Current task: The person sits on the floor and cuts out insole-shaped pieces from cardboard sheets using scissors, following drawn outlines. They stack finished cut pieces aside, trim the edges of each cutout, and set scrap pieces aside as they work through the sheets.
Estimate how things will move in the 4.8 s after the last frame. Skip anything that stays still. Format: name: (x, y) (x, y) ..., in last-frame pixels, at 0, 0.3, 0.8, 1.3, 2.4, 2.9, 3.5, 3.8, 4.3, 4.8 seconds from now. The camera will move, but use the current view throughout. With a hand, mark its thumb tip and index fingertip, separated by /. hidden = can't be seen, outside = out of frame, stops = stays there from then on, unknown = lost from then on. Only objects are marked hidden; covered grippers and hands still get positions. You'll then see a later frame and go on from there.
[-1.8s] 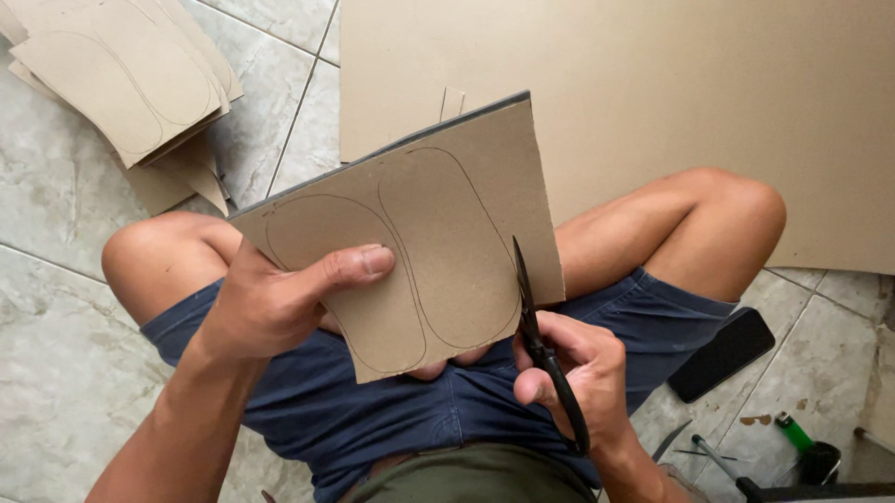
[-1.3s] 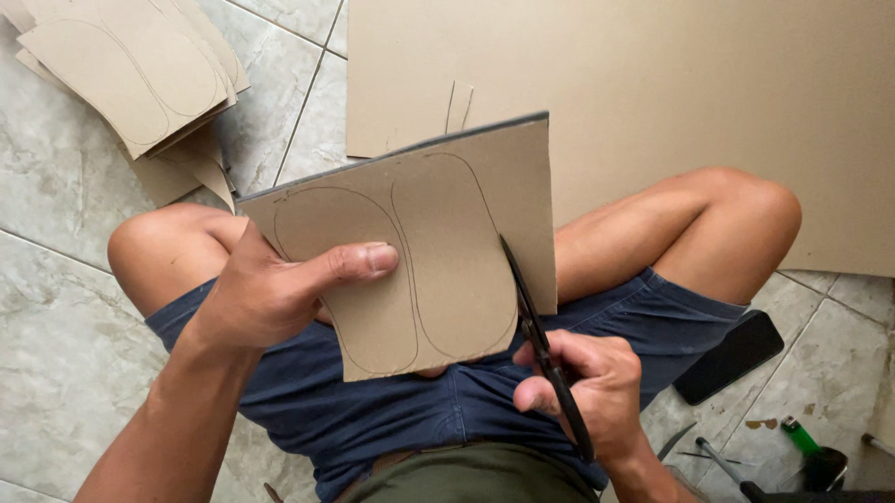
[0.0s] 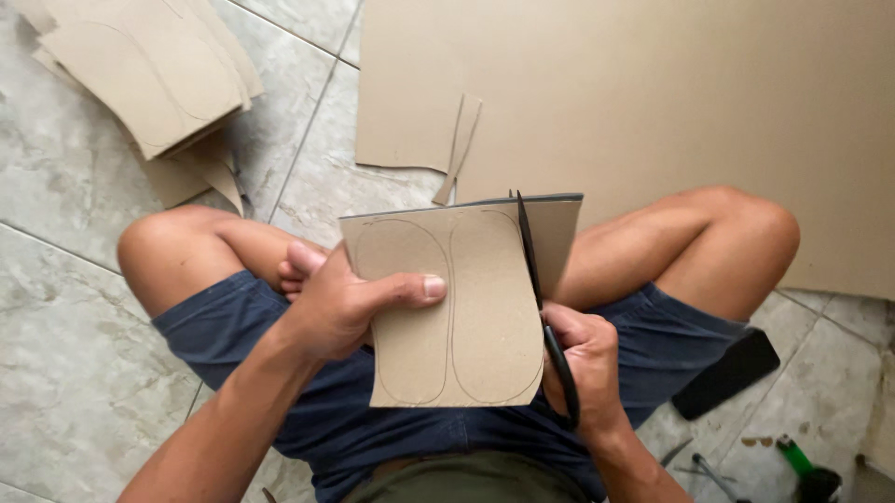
black scissors: (543, 310) (558, 267) (554, 261) (578, 259) (561, 283) (560, 287) stops
cardboard piece with insole outlines: (450, 307) (377, 199) (143, 69) (143, 69) (150, 77) (135, 71) (176, 51) (265, 127) (256, 129) (260, 144)
stack of cardboard pieces: (151, 77) (151, 77) (151, 77) (151, 77) (144, 58) (123, 54) outside (238, 57) (230, 79) (210, 75)
wide curved cardboard scrap: (555, 245) (492, 252) (492, 252) (507, 266) (418, 103) stops
left hand: (433, 284)/(453, 244) (325, 168)/(334, 141) (318, 173)/(295, 140) (483, 253)/(518, 226) (131, 37)/(27, 61) (90, 21)/(39, 69) (162, 67)/outside (230, 155)/(128, 27) (213, 140)/(132, 23) (204, 147)/(164, 42)
right hand: (520, 323)/(521, 331) (543, 274)/(527, 296) (540, 268)/(525, 286) (576, 265)/(538, 276) (549, 287)/(574, 243) (65, 10)/(117, 1) (172, 18)/outside (287, 132)/outside (276, 147)/(234, 2) (239, 102)/(256, 26)

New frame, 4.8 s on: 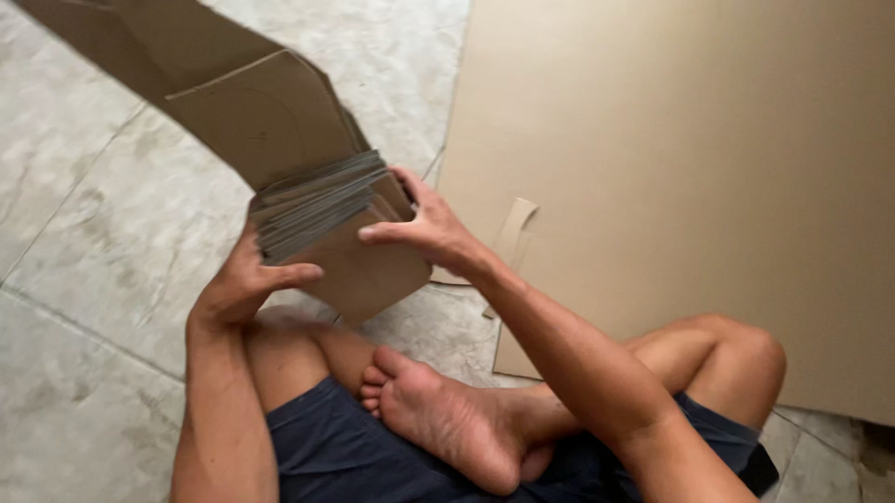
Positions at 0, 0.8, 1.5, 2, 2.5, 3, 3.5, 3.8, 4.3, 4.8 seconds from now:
black scissors: (600, 405) (600, 405) (600, 405) (600, 405) (619, 434) (577, 358) (512, 331) (330, 440) outside outside
cardboard piece with insole outlines: (357, 263) (323, 254) stops
stack of cardboard pieces: (319, 203) (332, 221) stops
wide curved cardboard scrap: (513, 235) (514, 238) (840, 366) (627, 369) (376, 304) (538, 360) (455, 346) outside outside outside
thin cardboard scrap strip: (492, 307) (511, 291) hidden hidden (396, 396) (551, 458) (479, 481) outside outside outside
left hand: (325, 268)/(301, 180) (315, 195)/(224, 136) unknown
right hand: (363, 234)/(370, 172) (483, 243)/(517, 210) (828, 380)/(863, 338) (609, 408)/(619, 364) (630, 457)/(639, 428) (550, 397)/(547, 377) (483, 398)/(483, 378) outside outside outside

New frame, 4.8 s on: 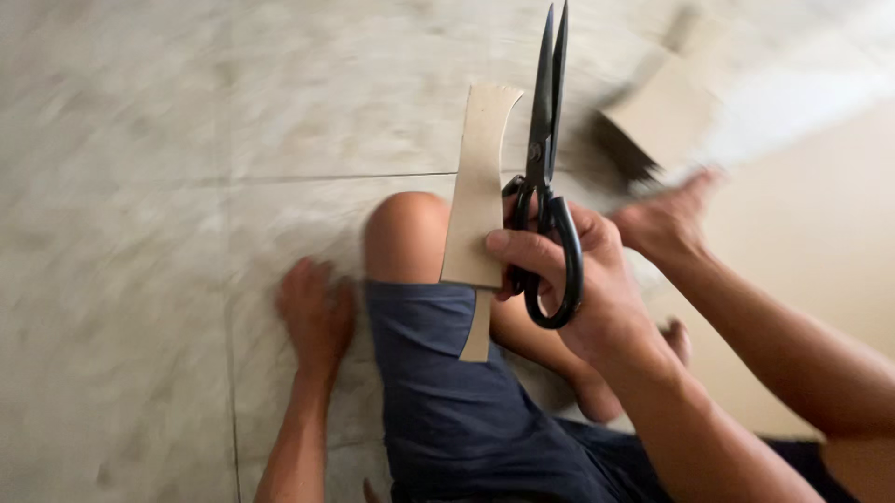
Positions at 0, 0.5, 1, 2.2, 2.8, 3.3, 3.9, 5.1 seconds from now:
black scissors: (540, 189) outside (836, 269) (752, 239) (745, 254) (704, 279) (635, 329) (772, 464)
cardboard piece with insole outlines: (661, 115) (661, 115) (661, 115) (681, 150) (220, 339) (284, 357) (474, 274) (676, 359)
stack of cardboard pieces: (664, 109) (664, 109) (664, 109) (716, 125) (269, 292) (294, 330) (294, 330) hidden
wide curved cardboard scrap: (478, 189) (745, 138) (755, 227) (757, 249) stops
thin cardboard scrap strip: (477, 328) (658, 260) (719, 268) hidden hidden hidden (706, 277) (706, 277)
left hand: (346, 271)/(327, 250) (344, 226)/(344, 220) (413, 210)/(387, 184) (721, 117)/(694, 99) (223, 277)/(242, 273) (321, 353)/(229, 310) (528, 310)/(484, 238) (682, 377)/(681, 377)
right hand: (500, 237)/(500, 222) (811, 202)/(803, 187) (795, 267)/(786, 280) (717, 239)/(710, 253) (720, 254)/(709, 256) (684, 279)/(667, 291) (605, 346)/(591, 335) (743, 463)/(742, 459)

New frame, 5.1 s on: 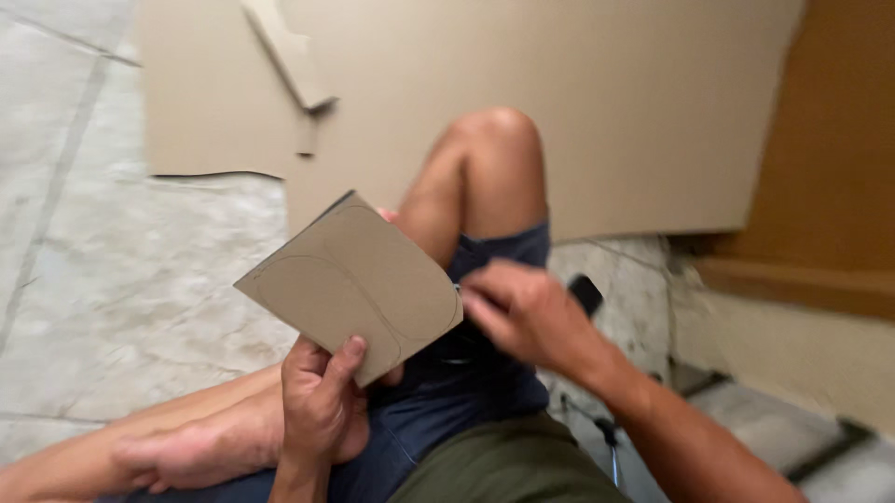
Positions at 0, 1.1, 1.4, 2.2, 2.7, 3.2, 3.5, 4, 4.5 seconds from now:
black scissors: (454, 356) (454, 356) (454, 356) (428, 301) (418, 297) (415, 301) (414, 303) (411, 309) (358, 315)
cardboard piece with insole outlines: (352, 286) (338, 280) (330, 281) (320, 270) (203, 306) (178, 313) (189, 310) (184, 309) (104, 338)
left hand: (354, 328)/(362, 314) (333, 328)/(344, 302) (326, 330)/(341, 301) (337, 308)/(336, 249) (226, 369)/(211, 328) (192, 368)/(187, 326) (203, 370)/(200, 327) (205, 368)/(198, 327) (146, 400)/(164, 387)
right hand: (471, 304)/(471, 293) (547, 289)/(600, 258) (657, 195)/(693, 192) (436, 336)/(454, 318) (428, 340)/(448, 315) (427, 344)/(444, 316) (418, 341)/(446, 323) (421, 349)/(444, 320) (361, 351)/(365, 351)

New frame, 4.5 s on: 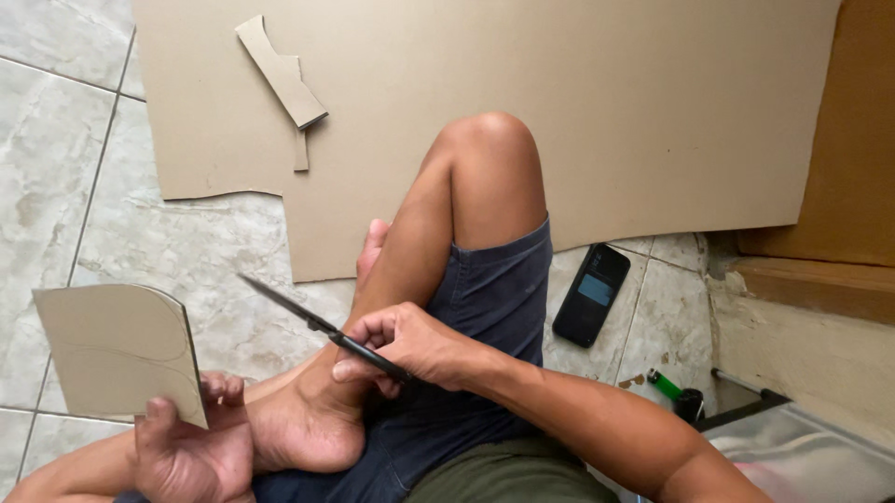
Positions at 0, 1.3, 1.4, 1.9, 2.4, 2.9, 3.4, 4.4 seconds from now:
black scissors: (336, 335) (303, 420) (309, 418) (322, 400) (348, 397) (347, 404) (358, 389) (362, 379)
cardboard piece with insole outlines: (120, 352) (82, 388) (63, 397) (86, 384) (106, 396) (143, 421) (174, 404) (202, 439)
left hand: (157, 408)/(175, 396) (163, 447)/(201, 428) (147, 457)/(191, 435) (169, 445)/(205, 438) (135, 457)/(183, 447) (170, 467)/(216, 461) (199, 444)/(248, 463) (147, 445)/(194, 430)
right hand: (342, 369)/(349, 367) (293, 486)/(281, 395) (301, 485)/(289, 393) (325, 464)/(323, 398) (345, 442)/(358, 411) (332, 440)/(327, 411) (345, 427)/(357, 406) (352, 418)/(347, 391)

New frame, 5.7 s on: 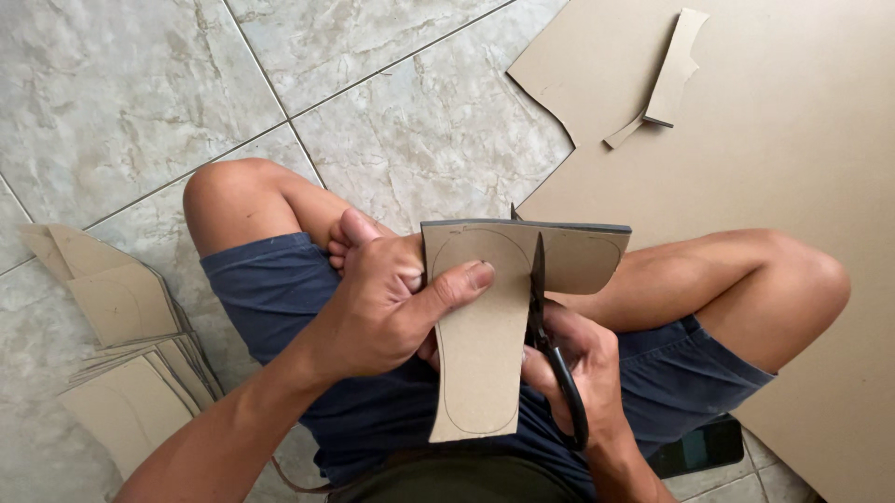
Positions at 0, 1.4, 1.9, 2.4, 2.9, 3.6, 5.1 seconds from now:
black scissors: (540, 333) (526, 343) (532, 321) (539, 323) (538, 332) (535, 339) (542, 364)
cardboard piece with insole outlines: (478, 324) (423, 357) (419, 275) (416, 284) (415, 289) (408, 276) (447, 250)
cardboard piece with one insole outline: (585, 258) (556, 310) (551, 286) (443, 214) stops
left hand: (478, 275)/(491, 286) (469, 312)/(474, 319) (471, 266)/(495, 259) (465, 285)/(432, 247) (468, 284)/(459, 286) (461, 291)/(470, 293) (436, 270)/(462, 269)
right hand: (515, 355)/(513, 329) (503, 379)/(508, 354) (511, 364)/(505, 323) (527, 371)/(501, 327) (526, 379)/(501, 335) (533, 394)/(499, 337) (535, 413)/(513, 355)

